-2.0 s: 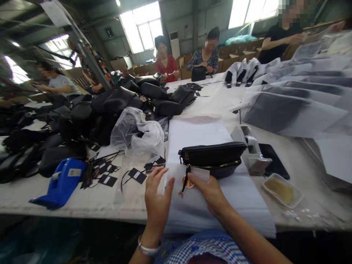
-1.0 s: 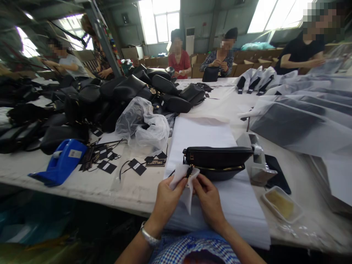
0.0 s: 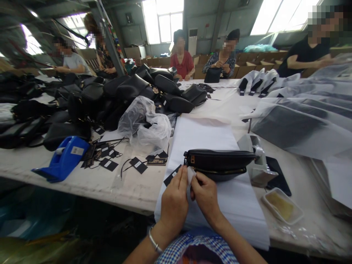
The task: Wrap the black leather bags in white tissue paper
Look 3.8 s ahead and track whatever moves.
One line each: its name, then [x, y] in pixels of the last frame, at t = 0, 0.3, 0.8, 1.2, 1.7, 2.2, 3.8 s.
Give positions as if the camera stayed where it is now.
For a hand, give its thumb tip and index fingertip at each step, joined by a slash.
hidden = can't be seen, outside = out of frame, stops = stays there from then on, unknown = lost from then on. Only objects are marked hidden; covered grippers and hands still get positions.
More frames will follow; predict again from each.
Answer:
small white tissue paper strip: [190, 180] [190, 176] [186, 189] [187, 187] [187, 186] [187, 186] [187, 191]
left hand: [179, 187]/[186, 169] [181, 186]/[186, 167] [190, 182]/[193, 187] [195, 183]/[193, 192] unknown
right hand: [189, 174]/[191, 187] [189, 176]/[190, 189] [194, 175]/[196, 189] [226, 175]/[219, 180] [270, 160]/[265, 162] [275, 182]/[269, 184] [197, 183]/[191, 183]

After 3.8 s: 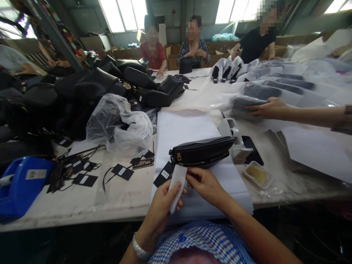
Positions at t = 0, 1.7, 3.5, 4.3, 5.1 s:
small white tissue paper strip: [177, 186] hidden [179, 182] [183, 182] [184, 184]

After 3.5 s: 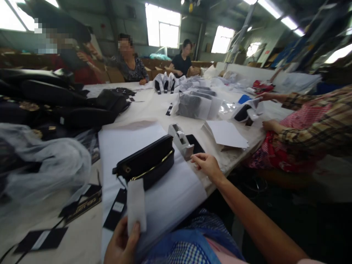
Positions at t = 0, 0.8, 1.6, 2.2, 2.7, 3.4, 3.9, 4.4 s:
black leather zip bag: [146, 163] [146, 163] [146, 163] [146, 163] [152, 165] [143, 159] stops
left hand: [139, 219]/[136, 217] [139, 224]/[136, 218] [141, 222]/[139, 210] [116, 220]/[119, 207] [132, 205]/[122, 176] [88, 192]/[118, 176] [139, 173]/[137, 155] [137, 176]/[142, 156]
right hand: [192, 156]/[192, 159] [140, 216]/[147, 224] [148, 215]/[138, 215] [164, 168]/[158, 159] [168, 157]/[148, 144] [162, 162]/[151, 163] [167, 170]/[154, 167] [201, 168]/[201, 159]

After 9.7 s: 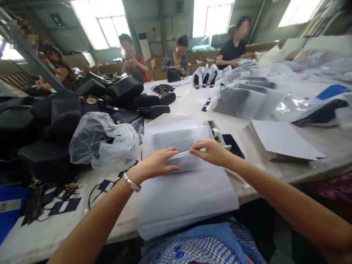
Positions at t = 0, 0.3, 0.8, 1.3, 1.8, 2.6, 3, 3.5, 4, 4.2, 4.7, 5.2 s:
piece of clear tape: hidden hidden hidden hidden hidden hidden [228, 157] [233, 154] [189, 136] stops
left hand: [178, 166]/[180, 154] [169, 159]/[177, 158] [160, 155]/[165, 155] [165, 147]/[164, 144] [177, 155]/[182, 147] stops
right hand: [191, 152]/[190, 154] [186, 163]/[181, 140] [192, 151]/[186, 149] [187, 143]/[186, 138] [192, 138]/[190, 130] [225, 138]/[224, 141] [236, 151]/[231, 154] [237, 153]/[236, 153] [190, 139]/[192, 139] [187, 139]/[189, 137] [213, 126]/[213, 124] [226, 138]/[225, 141]

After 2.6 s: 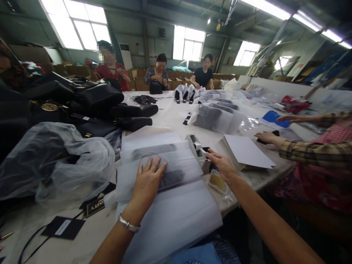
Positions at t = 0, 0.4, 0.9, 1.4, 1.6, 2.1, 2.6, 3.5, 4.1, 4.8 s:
piece of clear tape: hidden [210, 171] [214, 168] [173, 151] stops
piece of clear tape: hidden hidden hidden hidden hidden hidden [203, 151] [207, 162] [143, 154] [145, 156]
left hand: [160, 173]/[166, 164] [161, 174]/[166, 164] [160, 174]/[166, 164] [160, 173]/[166, 164] [159, 173]/[166, 164] [160, 173]/[166, 164] [159, 174]/[166, 164] [154, 169]/[161, 157] [145, 166]/[138, 147] [144, 166]/[138, 149]
right hand: [207, 154]/[205, 156] [217, 166]/[213, 169] [218, 168]/[216, 168] [174, 155]/[176, 155] [171, 155]/[173, 152] [195, 141]/[195, 139] [208, 154]/[207, 156] [211, 164]/[209, 165] [147, 158]/[151, 157] [153, 144]/[157, 141]

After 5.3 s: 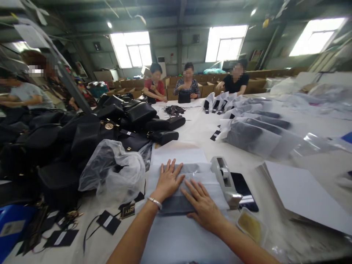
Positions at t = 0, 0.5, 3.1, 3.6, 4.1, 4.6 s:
black leather zip bag: [180, 188] [183, 161] hidden hidden hidden hidden
large white tissue paper sheet: [183, 188] [184, 160] hidden hidden hidden hidden
black leather zip bag: hidden hidden [24, 193] [172, 180] [187, 176] [220, 164]
black hang tag with white label: hidden hidden [88, 231] [156, 262] [164, 235] [184, 193]
left hand: [184, 175]/[183, 164] [157, 167]/[155, 159] outside/[18, 229] [140, 188]/[152, 190] [146, 191]/[163, 195] [184, 200]/[183, 188]
right hand: [194, 209]/[182, 190] [192, 166]/[189, 150] [157, 228]/[150, 207] [180, 186]/[201, 141] [200, 172]/[204, 164] [239, 165]/[243, 161]

